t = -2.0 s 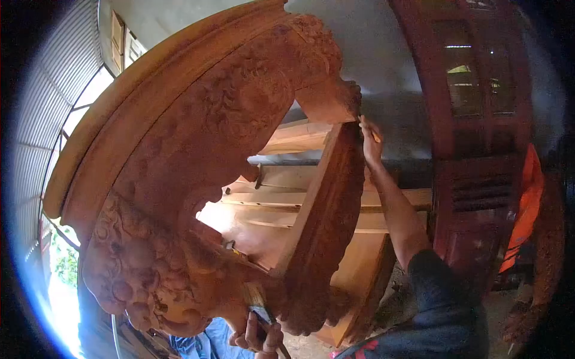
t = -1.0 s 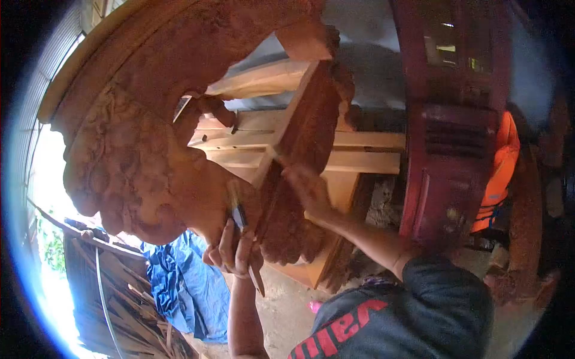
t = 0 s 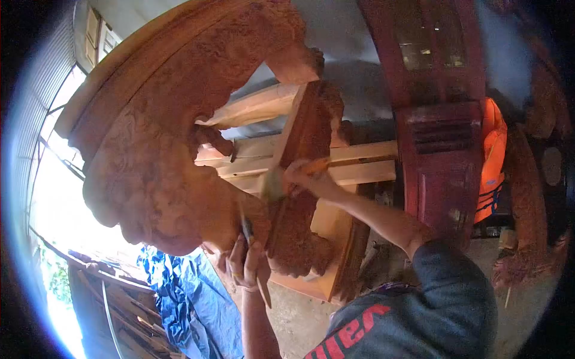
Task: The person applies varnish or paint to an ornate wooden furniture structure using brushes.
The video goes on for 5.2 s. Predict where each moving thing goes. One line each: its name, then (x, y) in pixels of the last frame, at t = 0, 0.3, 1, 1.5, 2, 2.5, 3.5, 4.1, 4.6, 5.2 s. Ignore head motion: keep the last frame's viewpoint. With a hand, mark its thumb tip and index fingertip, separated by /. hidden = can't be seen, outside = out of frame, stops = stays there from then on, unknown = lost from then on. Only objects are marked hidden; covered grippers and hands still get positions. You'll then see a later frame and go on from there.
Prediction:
paintbrush with brown wooden handle and dark ferrule: (251, 242) (252, 244) (250, 244) (246, 247) hidden hidden hidden (252, 234) (250, 250) (231, 292)
paintbrush with orange handle and pale bristles: (292, 176) (314, 129) (313, 98) (330, 95) (341, 117) (324, 111) (351, 95) (338, 110) (300, 234) (306, 268)
left hand: (258, 248)/(255, 244) (260, 248)/(258, 251) (261, 252)/(258, 251) (254, 247)/(251, 246) (259, 214)/(256, 212) (255, 208)/(253, 205) (255, 215)/(252, 214) (250, 223)/(247, 221) (256, 256)/(249, 257) (226, 302)/(223, 296)
right hand: (291, 174)/(288, 174) (315, 128)/(314, 124) (317, 89)/(316, 89) (328, 96)/(326, 97) (340, 118)/(337, 122) (322, 111)/(319, 105) (345, 89)/(344, 90) (338, 118)/(338, 113) (309, 226)/(300, 222) (306, 274)/(303, 268)

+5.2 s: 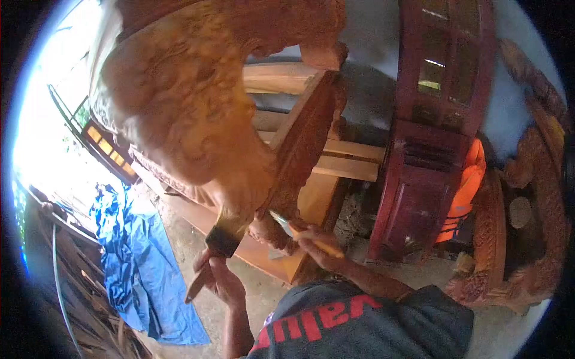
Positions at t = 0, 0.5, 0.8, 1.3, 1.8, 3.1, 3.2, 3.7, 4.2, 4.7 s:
paintbrush with brown wooden handle and dark ferrule: (218, 247) (243, 257) (240, 268) (233, 277) (238, 285) (252, 283) (253, 282) (252, 285) (254, 255) (259, 256)
paintbrush with orange handle and pale bristles: (301, 233) (292, 245) (305, 238) (321, 235) (318, 234) (313, 240) (312, 237) (313, 234) (305, 244) (309, 251)
left hand: (211, 258)/(207, 250) (248, 259)/(246, 254) (244, 266)/(243, 261) (235, 275)/(234, 270) (240, 281)/(240, 277) (254, 279)/(254, 276) (254, 279)/(254, 276) (254, 282)/(255, 280) (255, 251)/(256, 247) (256, 253)/(256, 250)
right hand: (301, 239)/(297, 233) (288, 250)/(288, 246) (313, 239)/(314, 233) (322, 234)/(324, 231) (319, 233)/(319, 230) (317, 239)/(317, 236) (315, 238)/(315, 235) (318, 230)/(318, 226) (305, 242)/(305, 238) (308, 249)/(308, 246)

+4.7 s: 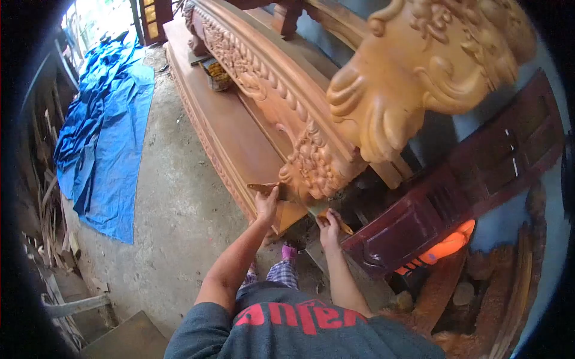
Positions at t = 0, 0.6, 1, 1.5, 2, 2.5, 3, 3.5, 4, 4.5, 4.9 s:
paintbrush with brown wooden handle and dark ferrule: (275, 190) (270, 179) (267, 181) (256, 151) (278, 150) (273, 139) (270, 133) (270, 111) (277, 107) (255, 81) (270, 113)
paintbrush with orange handle and pale bristles: (329, 215) (347, 206) (357, 203) (366, 206) (362, 217) (323, 210) (303, 175) (309, 139) (296, 138) (311, 164) (315, 154)
left hand: (275, 186)/(275, 183) (272, 176)/(270, 174) (268, 177)/(266, 176) (261, 146)/(259, 148) (278, 144)/(276, 144) (275, 134)/(280, 136) (273, 126)/(276, 128) (272, 114)/(279, 106) (270, 123)/(275, 108) (255, 95)/(258, 81) (269, 123)/(275, 107)
right hand: (330, 212)/(330, 209) (343, 202)/(344, 198) (343, 197)/(347, 190) (352, 195)/(352, 186) (349, 202)/(353, 198) (319, 204)/(323, 202) (299, 178)/(301, 176) (307, 141)/(309, 136) (292, 146)/(296, 139) (308, 166)/(312, 160) (312, 154)/(316, 148)

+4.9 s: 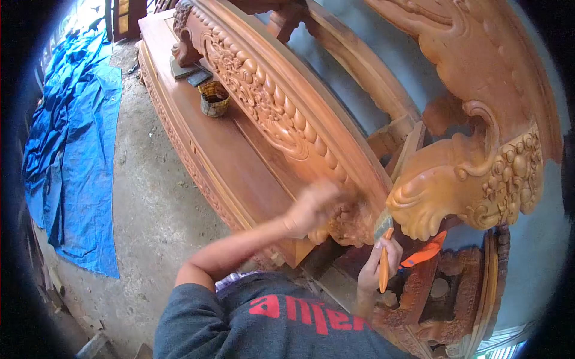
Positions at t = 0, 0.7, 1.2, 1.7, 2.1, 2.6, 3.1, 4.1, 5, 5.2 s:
paintbrush with brown wooden handle and dark ferrule: (337, 199) (336, 228) (344, 223) (330, 237) (350, 224) (346, 182) (321, 156) (289, 49) (308, 55) (252, 11)
paintbrush with orange handle and pale bristles: (385, 244) (351, 246) (377, 250) (350, 269) (356, 258) (391, 252) (349, 196) (364, 125) (369, 136) (369, 140)
left hand: (336, 209)/(344, 195) (328, 236)/(344, 227) (339, 225)/(357, 220) (327, 249)/(339, 245) (339, 239)/(352, 231) (346, 187)/(354, 182) (311, 164)/(325, 156) (295, 53)/(297, 51) (314, 61)/(313, 61) (260, 18)/(260, 15)
right hand: (382, 244)/(384, 239) (344, 250)/(344, 240) (368, 254)/(371, 246) (340, 263)/(340, 257) (351, 264)/(351, 256) (386, 252)/(392, 245) (347, 190)/(353, 185) (375, 123)/(375, 125) (380, 135)/(378, 138) (377, 139)/(377, 140)

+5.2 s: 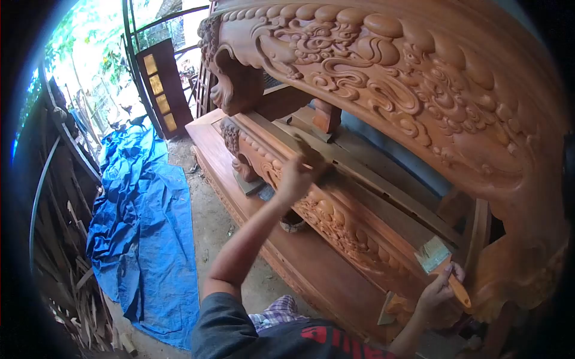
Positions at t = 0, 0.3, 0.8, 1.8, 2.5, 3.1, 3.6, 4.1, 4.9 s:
paintbrush with brown wooden handle and dark ferrule: (310, 157) (259, 126) (301, 153) (348, 185) (348, 183) (397, 237) (411, 249) (408, 248) (493, 256)
paintbrush with orange handle and pale bristles: (444, 269) (443, 267) (444, 266) (445, 264) (384, 251) (476, 308) (477, 320) (503, 340) (493, 321)
left hand: (323, 166)/(319, 158) (262, 128)/(264, 123) (296, 159)/(302, 151) (349, 192)/(354, 187) (354, 186)/(355, 175) (391, 246)/(403, 230) (412, 261)/(417, 241) (412, 257)/(413, 241) (496, 258)/(497, 246)
right hand: (450, 268)/(451, 265) (450, 267)/(451, 265) (455, 261)/(454, 262) (458, 259)/(456, 258) (390, 258)/(393, 241) (468, 303)/(482, 292) (465, 322)/(477, 310) (505, 332)/(508, 327) (499, 313)/(503, 311)

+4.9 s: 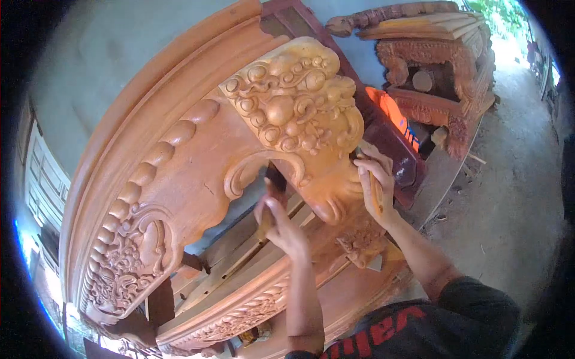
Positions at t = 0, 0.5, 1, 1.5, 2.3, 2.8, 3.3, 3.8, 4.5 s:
paintbrush with brown wooden handle and dark ferrule: (271, 202) (264, 203) (236, 266) (206, 306) (167, 344) outside outside outside outside
paintbrush with orange handle and pale bristles: (369, 178) (371, 181) (396, 221) (279, 301) (242, 320) (251, 312) (274, 303) (361, 317) (464, 324)
left hand: (271, 201)/(265, 194) (269, 199)/(263, 194) (251, 269)/(248, 265) (204, 315)/(203, 307) (175, 347)/(168, 344) outside outside outside outside
right hand: (361, 169)/(359, 165) (361, 167)/(357, 164) (385, 213)/(386, 203) (273, 298)/(262, 287) (238, 321)/(235, 314) (240, 308)/(239, 299) (267, 301)/(266, 292) (353, 318)/(351, 316) (457, 335)/(455, 332)

